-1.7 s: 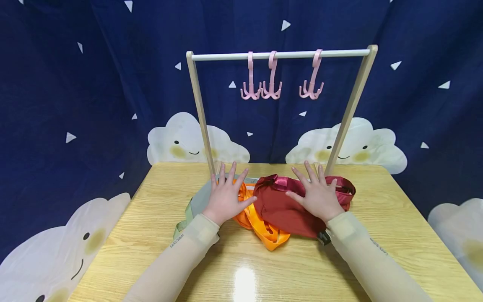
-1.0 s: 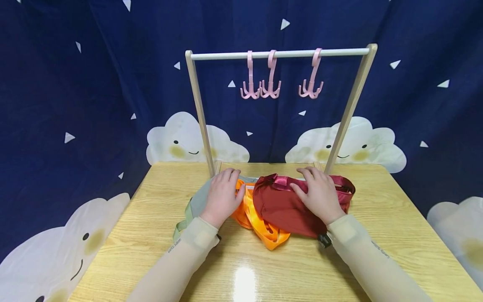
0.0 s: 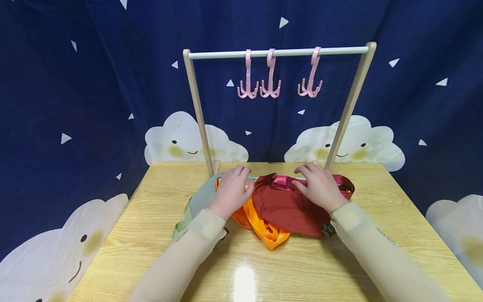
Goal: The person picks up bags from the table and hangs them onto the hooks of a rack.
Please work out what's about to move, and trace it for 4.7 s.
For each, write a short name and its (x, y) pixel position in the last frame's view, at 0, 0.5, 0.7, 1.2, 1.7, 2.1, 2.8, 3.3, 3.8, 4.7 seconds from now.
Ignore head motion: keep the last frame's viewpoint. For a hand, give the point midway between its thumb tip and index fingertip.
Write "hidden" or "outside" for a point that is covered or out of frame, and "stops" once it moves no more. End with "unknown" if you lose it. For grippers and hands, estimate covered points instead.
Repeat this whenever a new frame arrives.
left hand: (253, 177) (265, 180) (269, 182) (276, 183) (282, 186) (284, 187) (287, 186) (292, 184) (295, 183) (288, 178)
right hand: (296, 178) (302, 184) (303, 185) (304, 188) (304, 189) (305, 189) (304, 187) (303, 184) (298, 185) (307, 180)

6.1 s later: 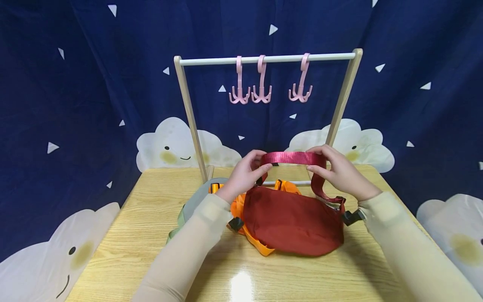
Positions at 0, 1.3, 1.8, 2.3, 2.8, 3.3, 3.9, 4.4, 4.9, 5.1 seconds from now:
dark red shoulder bag: (293, 220) (288, 223) (283, 220) (281, 217) (278, 213) (279, 210) (281, 208) (285, 206) stops
left hand: (271, 160) (269, 136) (264, 129) (264, 122) (267, 115) (269, 110) (272, 108) stops
right hand: (309, 161) (314, 134) (321, 120) (329, 106) (332, 93) (329, 87) (327, 86) (325, 87) stops

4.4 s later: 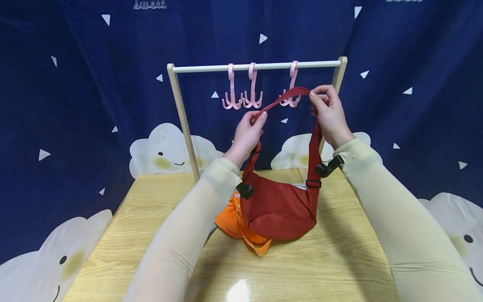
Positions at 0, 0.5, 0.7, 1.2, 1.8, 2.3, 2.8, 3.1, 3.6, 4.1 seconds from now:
left hand: (266, 114) (267, 114) (267, 113) (268, 115) (268, 117) (268, 119) (269, 122) (270, 125) (275, 134) (272, 138)
right hand: (313, 92) (313, 93) (312, 93) (312, 94) (310, 97) (309, 99) (309, 102) (308, 104) (308, 106) (307, 111)

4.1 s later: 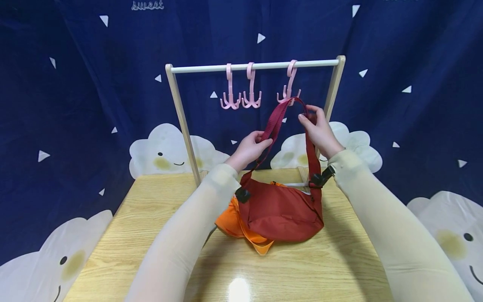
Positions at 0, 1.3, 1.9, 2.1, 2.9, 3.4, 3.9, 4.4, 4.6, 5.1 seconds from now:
dark red shoulder bag: (281, 212) (280, 209) (282, 206) (282, 206) (282, 206) (282, 206) (282, 206) (284, 205) (284, 204) (287, 200)
left hand: (271, 138) (241, 152) (244, 176) (247, 186) (251, 221) (250, 228) (249, 234) stops
right hand: (305, 110) (305, 132) (282, 172) (274, 186) (258, 230) (262, 227) (263, 226) (263, 227) (264, 226) (272, 215)

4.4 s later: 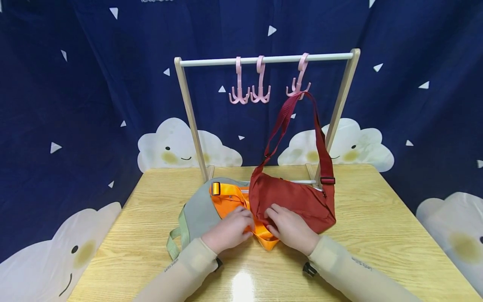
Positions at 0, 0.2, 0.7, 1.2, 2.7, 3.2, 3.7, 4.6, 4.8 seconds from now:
dark red shoulder bag: (292, 202) (292, 201) (295, 197) (299, 193) (310, 199) (313, 206) (314, 210) (312, 206) (313, 205)
right hand: (269, 223) (270, 223) (279, 212) (295, 203) (330, 210) (321, 229) (311, 240) (300, 234) (296, 230)

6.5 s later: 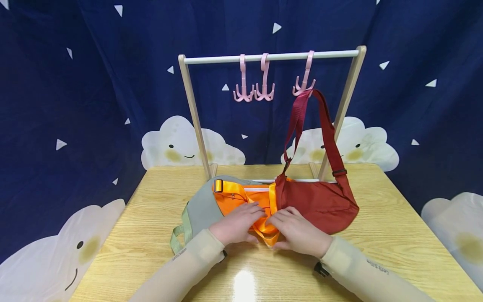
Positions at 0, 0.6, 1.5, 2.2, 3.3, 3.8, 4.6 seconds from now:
left hand: (264, 229) (265, 235) (261, 233) (259, 228) (261, 207) (262, 199) (262, 184)
right hand: (271, 237) (273, 237) (273, 232) (272, 222) (271, 203) (267, 196) (263, 187)

